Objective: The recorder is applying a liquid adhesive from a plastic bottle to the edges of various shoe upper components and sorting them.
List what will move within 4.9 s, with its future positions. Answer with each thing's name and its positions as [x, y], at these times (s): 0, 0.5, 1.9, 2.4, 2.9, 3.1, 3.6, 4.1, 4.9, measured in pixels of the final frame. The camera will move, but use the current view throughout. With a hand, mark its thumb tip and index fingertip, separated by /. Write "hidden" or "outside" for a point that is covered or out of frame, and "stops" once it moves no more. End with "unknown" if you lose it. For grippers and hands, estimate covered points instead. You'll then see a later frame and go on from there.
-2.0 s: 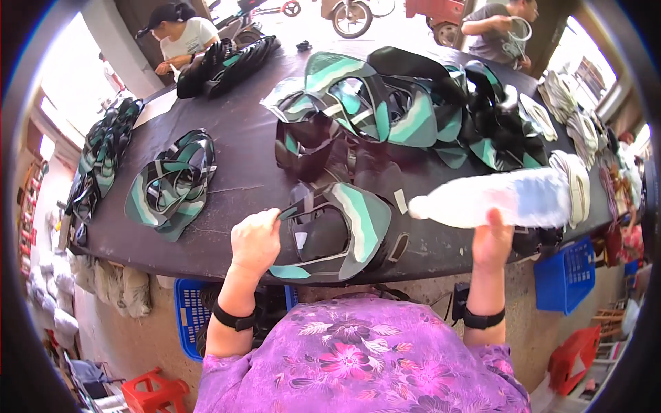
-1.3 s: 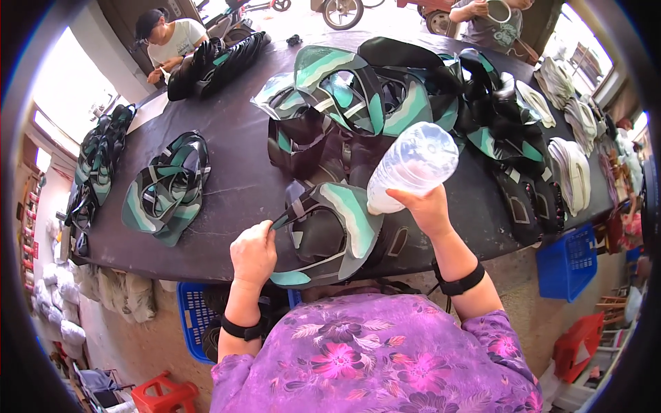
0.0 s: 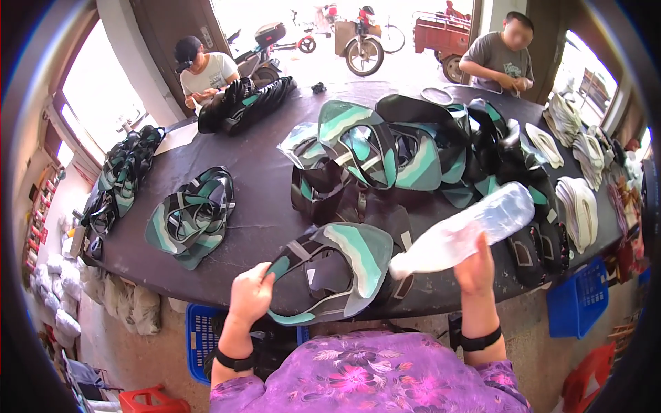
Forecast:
clear plastic adhesive bottle: [467, 229] [522, 264] [542, 281] [484, 243] [447, 251] [444, 243] [437, 226] [463, 236] [472, 238]
teal and black shoe upper: [330, 272] [260, 193] [421, 117] [408, 118] stops
stack of teal and black shoe uppers: [191, 216] [191, 216] [191, 216] [191, 216] [190, 220] [191, 222] [224, 234] stops
teal and black shoe upper: hidden hidden hidden hidden hidden hidden hidden [231, 237] [278, 233]
left hand: [272, 276]/[270, 267] [215, 215]/[218, 206] [448, 128]/[447, 132] [175, 252]/[168, 263] [195, 241]/[195, 246] [197, 249]/[195, 247] [274, 297]/[283, 301] [217, 229]/[210, 223] [236, 247]/[243, 233]
right hand: [486, 233]/[468, 217] [541, 265]/[529, 254] [554, 281]/[543, 272] [502, 240]/[485, 231] [470, 246]/[452, 232] unknown

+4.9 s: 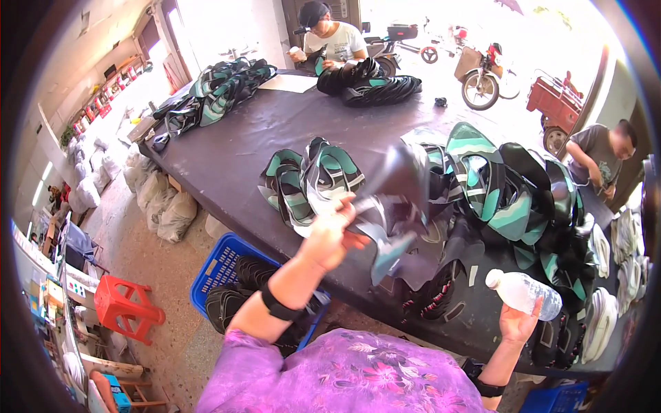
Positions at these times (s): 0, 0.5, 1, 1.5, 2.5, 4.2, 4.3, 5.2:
clear plastic adhesive bottle: [525, 294] [524, 299] [532, 307] [513, 255] [510, 258] [540, 368] [539, 367] [531, 329]
teal and black shoe upper: [390, 212] [385, 231] [408, 248] [398, 253] [404, 253] [386, 136] [386, 138] [370, 137]
left hand: [347, 206]/[353, 196] [353, 228]/[371, 225] [388, 262]/[399, 256] [382, 277]/[388, 268] [383, 274]/[389, 270] [382, 138]/[388, 148] [387, 143]/[389, 154] [314, 176]/[313, 174]
right hand: [540, 296]/[530, 283] [540, 302]/[531, 289] [547, 312]/[541, 294] [493, 263]/[512, 241] [485, 269]/[505, 250] [550, 373]/[546, 359] [550, 373]/[546, 359] [544, 332]/[538, 321]

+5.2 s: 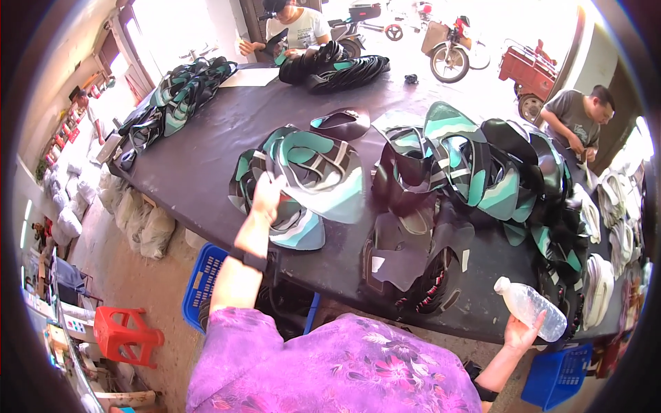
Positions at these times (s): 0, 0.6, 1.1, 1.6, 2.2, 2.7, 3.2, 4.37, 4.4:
clear plastic adhesive bottle: [530, 309] [521, 269] [515, 279] [519, 289] [518, 281] [532, 280] [502, 239] [528, 273] [532, 270]
teal and black shoe upper: [315, 173] [323, 225] [330, 227] [327, 225] [305, 184] [405, 251] stops
left hand: [283, 177]/[282, 175] [296, 243]/[292, 232] [303, 207]/[297, 177] [303, 202]/[293, 188] [250, 166]/[259, 172] [367, 245]/[375, 261] [364, 254]/[371, 274] [361, 261]/[372, 274] [360, 262]/[371, 274]
right hand: [544, 311]/[536, 299] [540, 273]/[529, 256] [533, 279]/[522, 264] [534, 291]/[523, 278] [533, 281]/[522, 269] [546, 286]/[540, 269] [479, 252]/[491, 234] [515, 282]/[521, 264] [528, 276]/[532, 258]

